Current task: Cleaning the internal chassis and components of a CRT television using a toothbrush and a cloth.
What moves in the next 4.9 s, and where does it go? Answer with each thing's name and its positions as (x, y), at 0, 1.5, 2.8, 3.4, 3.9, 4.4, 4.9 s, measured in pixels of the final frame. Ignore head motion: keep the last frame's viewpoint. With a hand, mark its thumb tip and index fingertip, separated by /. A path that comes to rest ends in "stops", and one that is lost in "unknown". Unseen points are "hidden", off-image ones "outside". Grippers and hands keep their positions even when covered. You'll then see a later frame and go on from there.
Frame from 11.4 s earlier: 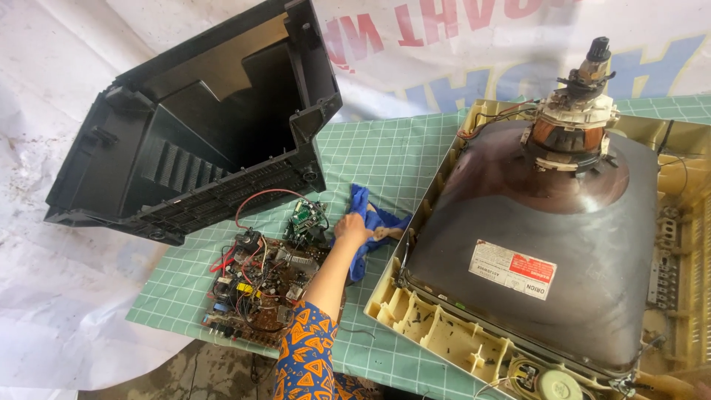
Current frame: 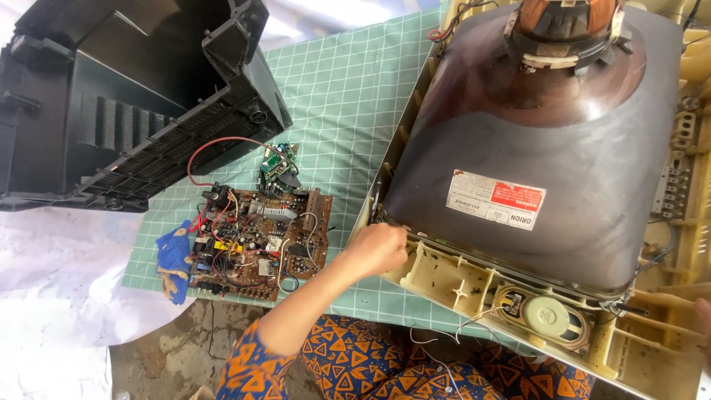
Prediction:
green and white toothbrush: hidden outside outside outside (568, 311) (442, 279) (442, 284)
left hand: (400, 253)/(395, 256) (434, 348)/(441, 333) (406, 278)/(407, 268) (406, 278)/(407, 268) (375, 268)/(376, 257) (380, 270)/(383, 260) (373, 270)/(381, 262)

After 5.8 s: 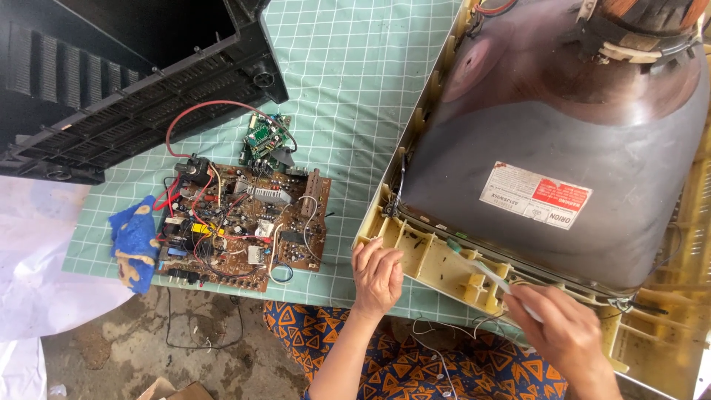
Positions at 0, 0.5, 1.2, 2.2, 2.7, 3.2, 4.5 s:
green and white toothbrush: (493, 278) (473, 290) (460, 283) (444, 259) (486, 272) (501, 275) (510, 276)
left hand: (397, 265)/(401, 255) (398, 261)/(395, 246) (348, 258)/(353, 258) (417, 334)/(413, 331) (404, 244)/(407, 258) (409, 240)/(411, 249) (248, 297)/(252, 312)
right hand: (505, 300)/(513, 290) (487, 318)/(497, 303) (480, 308)/(486, 296) (454, 281)/(461, 267) (501, 298)/(514, 286) (527, 297)/(536, 291) (538, 300)/(546, 292)

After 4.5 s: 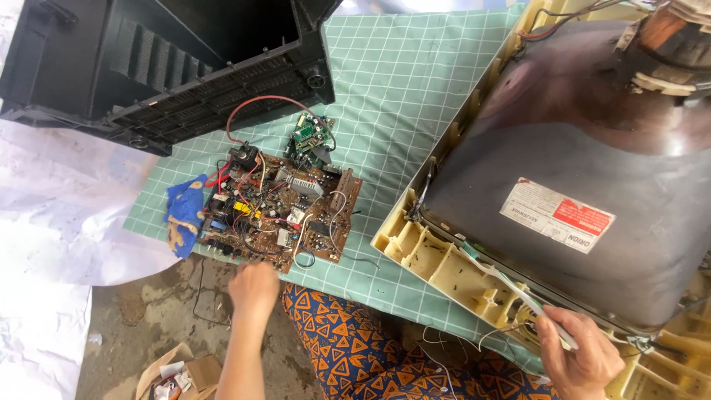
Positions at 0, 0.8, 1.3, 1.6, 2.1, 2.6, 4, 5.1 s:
left hand: (269, 274)/(270, 288) (372, 259)/(375, 252) (420, 246)/(421, 257) (422, 250)/(425, 259) (404, 247)/(413, 255) (424, 245)/(425, 257) (424, 247)/(424, 256) (238, 330)/(217, 307)

